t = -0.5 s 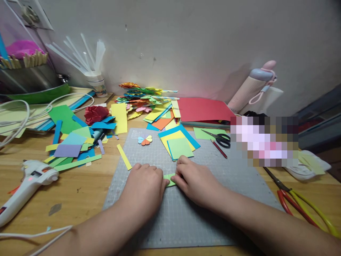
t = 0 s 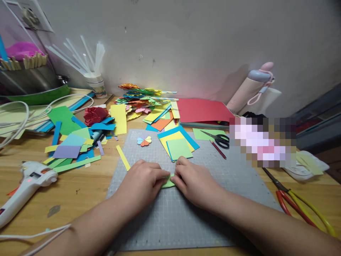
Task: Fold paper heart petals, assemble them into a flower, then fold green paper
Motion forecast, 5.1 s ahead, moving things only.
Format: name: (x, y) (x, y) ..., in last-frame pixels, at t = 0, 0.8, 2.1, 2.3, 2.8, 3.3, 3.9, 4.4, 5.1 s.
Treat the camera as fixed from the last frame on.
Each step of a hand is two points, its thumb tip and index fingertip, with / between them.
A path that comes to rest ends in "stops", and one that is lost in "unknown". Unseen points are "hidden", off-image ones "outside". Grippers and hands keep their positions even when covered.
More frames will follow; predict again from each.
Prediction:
left hand: (165, 178)/(171, 181) (163, 181)/(168, 183) (163, 182)/(169, 182) (163, 182)/(169, 180) (160, 181)/(170, 181) (165, 189)/(168, 186) (170, 173)/(165, 182) (167, 173)/(165, 182) (166, 178)/(164, 186)

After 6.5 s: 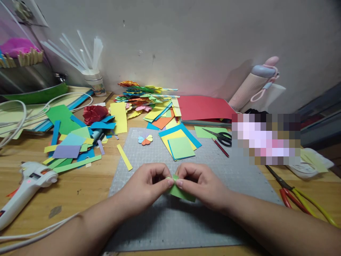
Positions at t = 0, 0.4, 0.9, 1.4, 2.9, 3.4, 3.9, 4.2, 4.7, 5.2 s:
folded light green paper: (178, 190) (177, 184) (172, 175) (175, 182) (177, 188) (174, 185) (175, 185) (174, 184) (173, 181) (179, 189)
left hand: (176, 181)/(169, 188) (174, 173)/(167, 180) (171, 168)/(168, 177) (174, 177)/(173, 181) (175, 185)/(175, 190) (176, 180)/(171, 184) (176, 177)/(171, 183) (177, 177)/(170, 182) (176, 172)/(170, 180) (177, 182)/(173, 185)
right hand: (176, 183)/(183, 189) (177, 174)/(182, 181) (181, 173)/(179, 178) (176, 179)/(181, 182) (179, 183)/(183, 188) (178, 181)/(185, 191) (178, 181)/(185, 191) (179, 182)/(186, 192) (178, 178)/(183, 187) (178, 176)/(183, 181)

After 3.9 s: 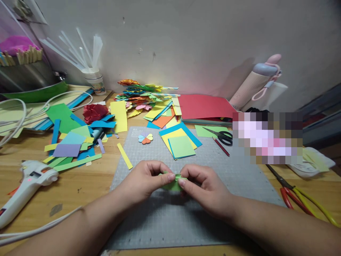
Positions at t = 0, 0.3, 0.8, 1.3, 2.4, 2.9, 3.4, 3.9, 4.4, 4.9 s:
folded light green paper: (175, 183) (174, 183) (173, 180) (179, 188) (185, 178) (188, 180) stops
left hand: (177, 176)/(171, 182) (177, 176)/(170, 181) (176, 171)/(170, 179) (178, 181)/(173, 184) (177, 175)/(173, 179) (179, 178)/(177, 181) (180, 180)/(177, 182) (180, 180)/(173, 184) (179, 181)/(173, 191) (180, 181)/(173, 192)
right hand: (179, 180)/(185, 190) (179, 181)/(186, 191) (178, 177)/(184, 186) (178, 175)/(183, 180) (175, 174)/(179, 183) (178, 175)/(184, 180) (179, 176)/(185, 181) (178, 179)/(187, 185) (176, 182)/(183, 189) (174, 186)/(183, 194)

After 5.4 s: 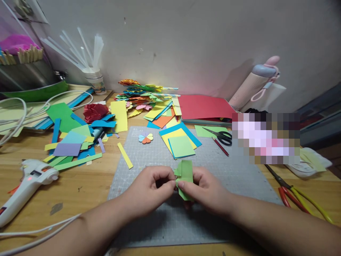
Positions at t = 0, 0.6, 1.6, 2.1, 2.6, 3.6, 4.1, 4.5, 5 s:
folded light green paper: (185, 180) (183, 184) (187, 177) (188, 177) (186, 188) (187, 181) (189, 183) (188, 188) (186, 188)
left hand: (176, 183)/(171, 192) (174, 187)/(167, 196) (181, 179)/(175, 185) (181, 180)/(175, 190) (181, 188)/(169, 196) (177, 174)/(174, 182) (180, 177)/(176, 183) (180, 185)/(173, 189) (178, 180)/(170, 188)
right hand: (175, 184)/(184, 194) (177, 187)/(186, 197) (179, 180)/(181, 189) (181, 179)/(183, 189) (181, 177)/(184, 188) (177, 182)/(179, 184) (178, 187)/(179, 187) (178, 189)/(178, 191) (176, 182)/(181, 186)

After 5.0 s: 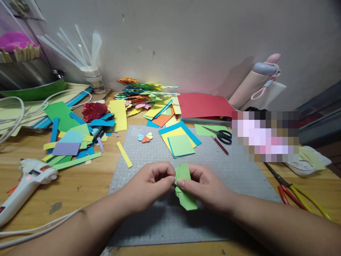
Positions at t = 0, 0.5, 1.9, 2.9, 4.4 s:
folded light green paper: (185, 186) (184, 187) (184, 183) (180, 191) (180, 190)
left hand: (177, 179)/(169, 186) (175, 181)/(169, 187) (179, 172)/(175, 176) (176, 175)/(173, 183) (176, 173)/(171, 184)
right hand: (175, 181)/(180, 185) (175, 180)/(184, 188) (177, 173)/(184, 184) (177, 176)/(184, 188) (176, 178)/(182, 186)

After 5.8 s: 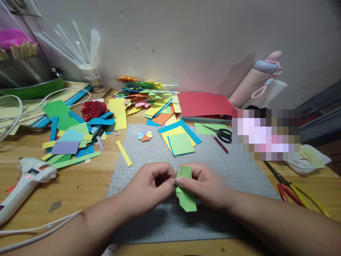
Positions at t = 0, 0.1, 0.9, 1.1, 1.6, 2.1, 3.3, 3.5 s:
folded light green paper: (185, 188) (184, 189) (183, 184) (185, 184) (184, 188) (186, 190) (183, 177) (182, 169)
left hand: (176, 182)/(171, 188) (175, 185)/(170, 190) (174, 170)/(171, 179) (176, 174)/(172, 183) (179, 178)/(170, 187) (177, 177)/(170, 190) (176, 171)/(172, 179) (178, 172)/(172, 176)
right hand: (175, 180)/(185, 188) (175, 181)/(185, 189) (177, 174)/(176, 182) (179, 173)/(178, 183) (178, 180)/(180, 191) (180, 179)/(179, 191) (180, 167)/(180, 179) (182, 163)/(180, 171)

